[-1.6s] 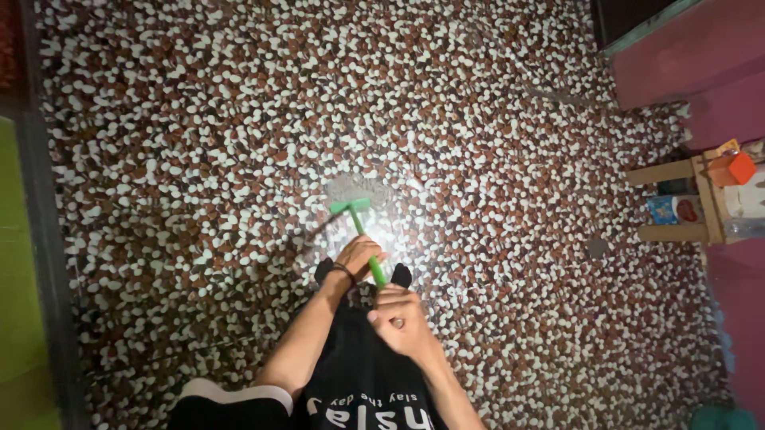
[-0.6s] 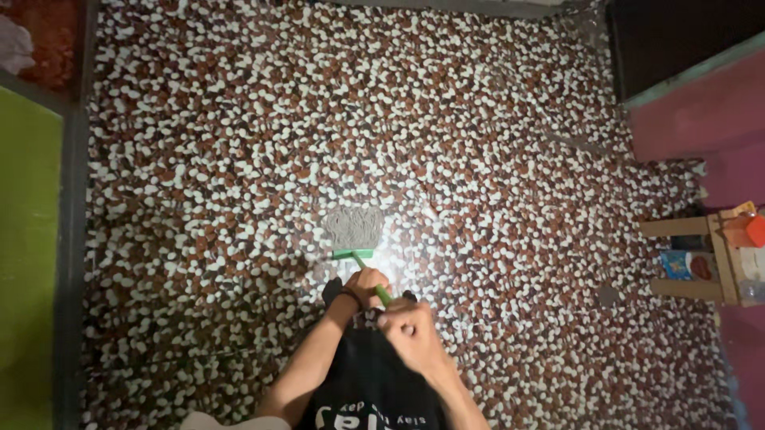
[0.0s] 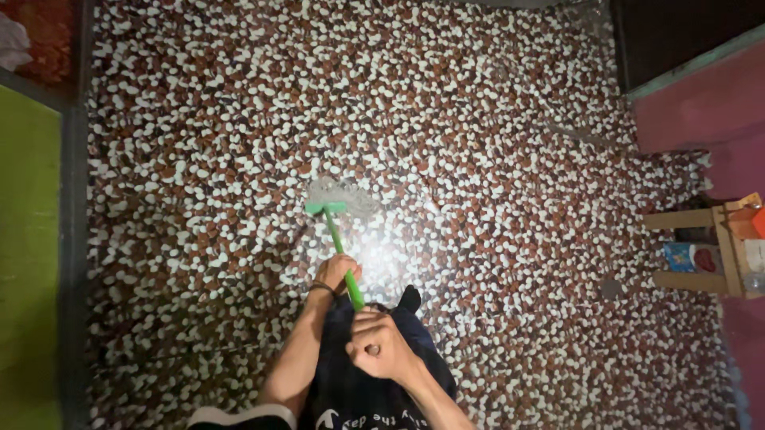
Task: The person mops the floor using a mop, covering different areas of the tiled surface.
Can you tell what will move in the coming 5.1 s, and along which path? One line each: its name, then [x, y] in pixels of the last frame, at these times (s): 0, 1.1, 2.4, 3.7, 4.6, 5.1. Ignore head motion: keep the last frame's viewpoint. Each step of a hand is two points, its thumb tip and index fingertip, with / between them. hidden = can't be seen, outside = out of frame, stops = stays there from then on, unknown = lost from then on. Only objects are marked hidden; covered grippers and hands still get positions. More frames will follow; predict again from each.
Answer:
green-handled string mop: [335, 234] [308, 250] [413, 281] [328, 310] [293, 324] [358, 326]
left hand: [359, 267]/[350, 276] [343, 276]/[329, 286] [425, 313]/[412, 314] [371, 310]/[361, 317] [340, 327]/[331, 334] [397, 342]/[388, 349]
right hand: [349, 348]/[376, 349] [318, 332]/[347, 332] [419, 361]/[447, 368] [397, 379]/[418, 376] [330, 413]/[356, 417] [388, 428]/outside

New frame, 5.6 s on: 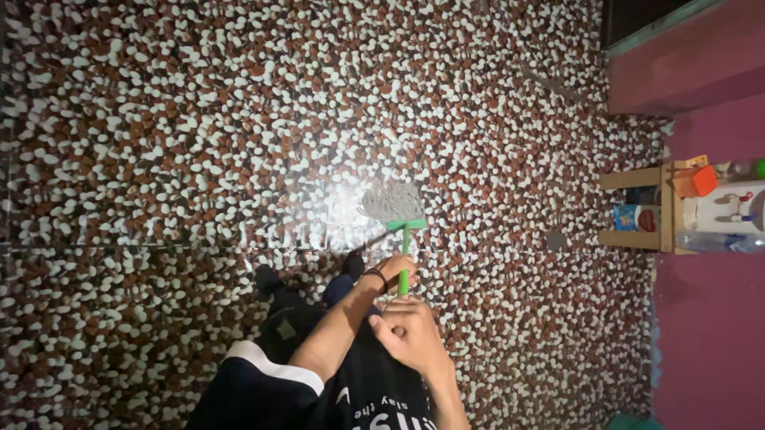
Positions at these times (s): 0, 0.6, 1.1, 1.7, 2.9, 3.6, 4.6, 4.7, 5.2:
green-handled string mop: [406, 241] [318, 218] [239, 243] [233, 237] [311, 245] [213, 235] [285, 215] [308, 217] [285, 210]
left hand: [418, 278]/[405, 277] [348, 254]/[344, 257] [295, 258]/[286, 265] [297, 253]/[286, 257] [340, 270]/[333, 266] [276, 249]/[265, 251] [335, 244]/[333, 241] [352, 248]/[350, 245] [330, 243]/[320, 245]
right hand: [373, 320]/[394, 332] [335, 323]/[367, 327] [278, 333]/[310, 329] [268, 332]/[300, 331] [304, 349]/[329, 354] [236, 326]/[269, 324] [280, 304]/[299, 323] [286, 305]/[307, 326] [275, 297]/[304, 308]

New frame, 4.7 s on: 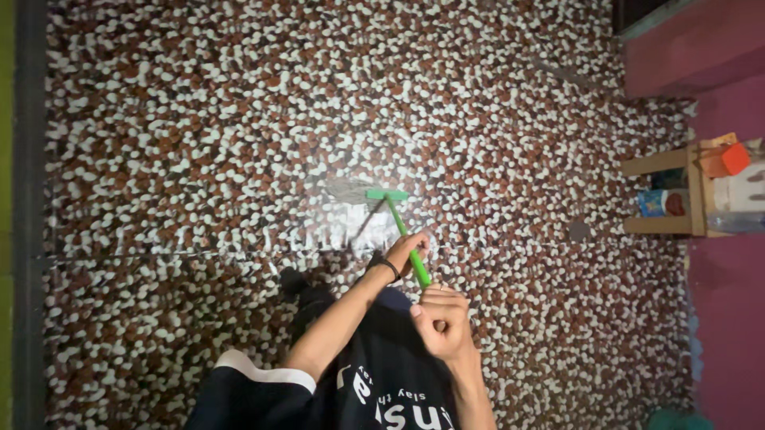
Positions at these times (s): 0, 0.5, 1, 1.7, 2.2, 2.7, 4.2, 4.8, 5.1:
green-handled string mop: [398, 221] [376, 215] [271, 220] [239, 242] [333, 235] [381, 257] [269, 263] [349, 264] [331, 260]
left hand: [425, 250]/[424, 248] [405, 246]/[394, 248] [332, 240]/[322, 248] [306, 255]/[295, 264] [373, 260]/[359, 265] [399, 284]/[384, 286] [330, 280]/[330, 281] [385, 293]/[381, 297] [366, 295]/[356, 296]
right hand: [414, 305]/[434, 324] [399, 297]/[424, 308] [352, 287]/[377, 294] [313, 311]/[341, 319] [358, 318]/[377, 337] [355, 331]/[381, 343] [349, 330]/[364, 343] [367, 342]/[381, 365] [338, 345]/[359, 361]

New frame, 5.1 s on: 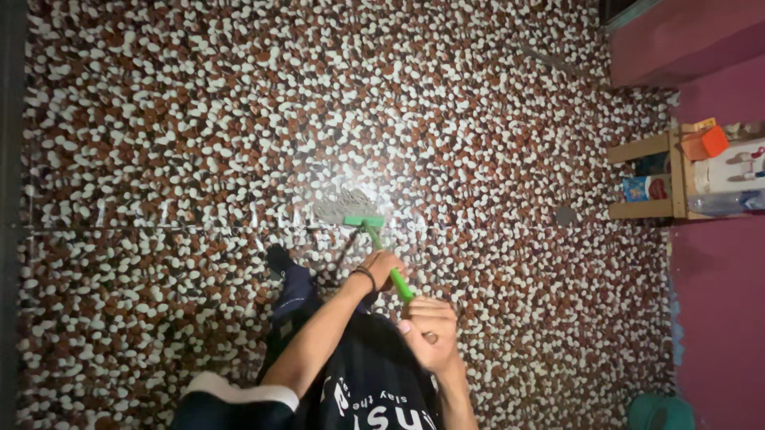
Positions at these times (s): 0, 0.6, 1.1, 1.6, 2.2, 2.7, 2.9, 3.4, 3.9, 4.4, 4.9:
green-handled string mop: [375, 239] [303, 195] [284, 171] [314, 230] [241, 189] [279, 206] [304, 222] [310, 218] [318, 207] [339, 220] [326, 213]
left hand: [404, 275]/[394, 277] [329, 244]/[327, 244] [325, 209]/[316, 214] [355, 250]/[340, 257] [291, 221]/[285, 224] [334, 229]/[321, 237] [352, 242]/[336, 249] [343, 260]/[328, 262] [350, 252]/[338, 256] [360, 271]/[345, 271] [353, 248]/[336, 249]
right hand: [402, 319]/[422, 335] [330, 299]/[354, 314] [308, 265]/[328, 279] [330, 261]/[353, 280] [274, 267]/[304, 274] [306, 240]/[337, 255] [306, 245]/[337, 265] [301, 300]/[333, 315] [322, 302]/[344, 322] [337, 328]/[362, 342] [320, 298]/[350, 303]

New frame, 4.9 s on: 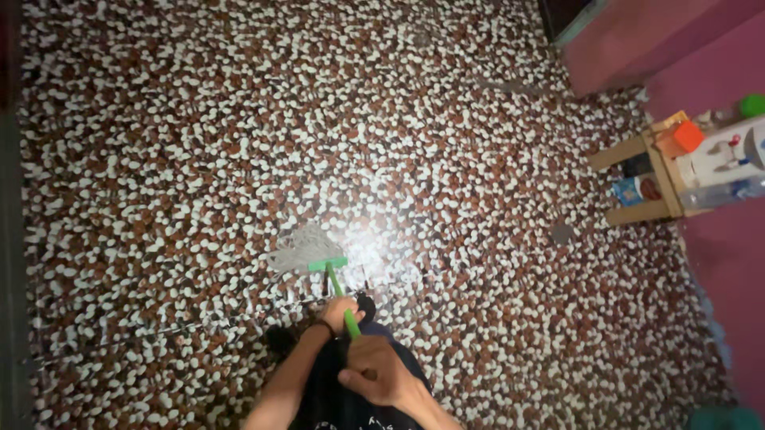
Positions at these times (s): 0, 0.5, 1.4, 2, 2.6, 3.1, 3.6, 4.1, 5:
green-handled string mop: [336, 284] [337, 255] [319, 215] [322, 198] [318, 224] [308, 256] [300, 237] [315, 250] [319, 225]
left hand: [367, 312]/[351, 315] [360, 292]/[358, 281] [353, 258]/[342, 262] [357, 253]/[350, 255] [367, 261]/[355, 268] [345, 295]/[334, 301] [330, 286]/[318, 292] [353, 288]/[341, 297] [353, 272]/[342, 278]
right hand: [342, 375]/[371, 376] [346, 314]/[370, 319] [315, 284]/[334, 291] [329, 286]/[345, 293] [344, 284]/[362, 297] [300, 335]/[329, 340] [282, 347]/[307, 350] [320, 324]/[340, 335] [312, 309]/[333, 320]

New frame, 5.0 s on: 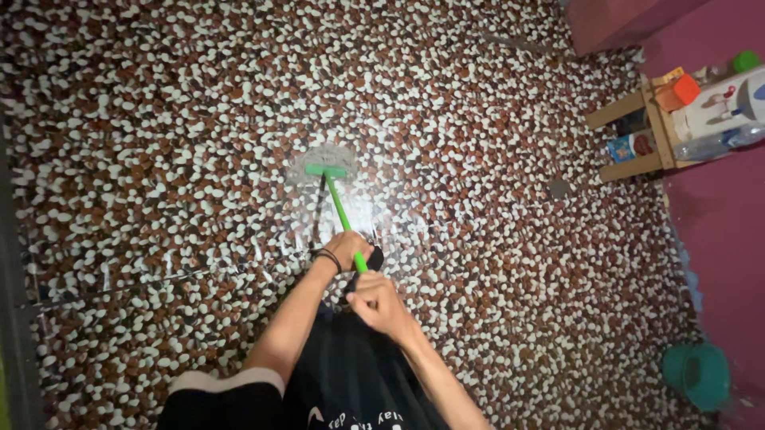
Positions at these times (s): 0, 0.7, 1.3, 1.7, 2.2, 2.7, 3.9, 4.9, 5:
green-handled string mop: [338, 205] [376, 255] [359, 220] [347, 185] [372, 237] [369, 226] [334, 234] [263, 233] [284, 224]
left hand: [371, 249]/[360, 255] [420, 285]/[405, 294] [392, 278]/[383, 280] [373, 238]/[363, 242] [412, 263]/[398, 276] [407, 262]/[392, 274] [379, 255]/[370, 268] [323, 253]/[308, 266] [339, 253]/[324, 264]
right hand: [349, 295]/[370, 305] [402, 306]/[419, 323] [380, 328]/[405, 335] [356, 277]/[374, 286] [407, 283]/[410, 294] [394, 311]/[423, 315] [350, 288]/[377, 298] [295, 289]/[308, 302] [306, 291]/[327, 303]

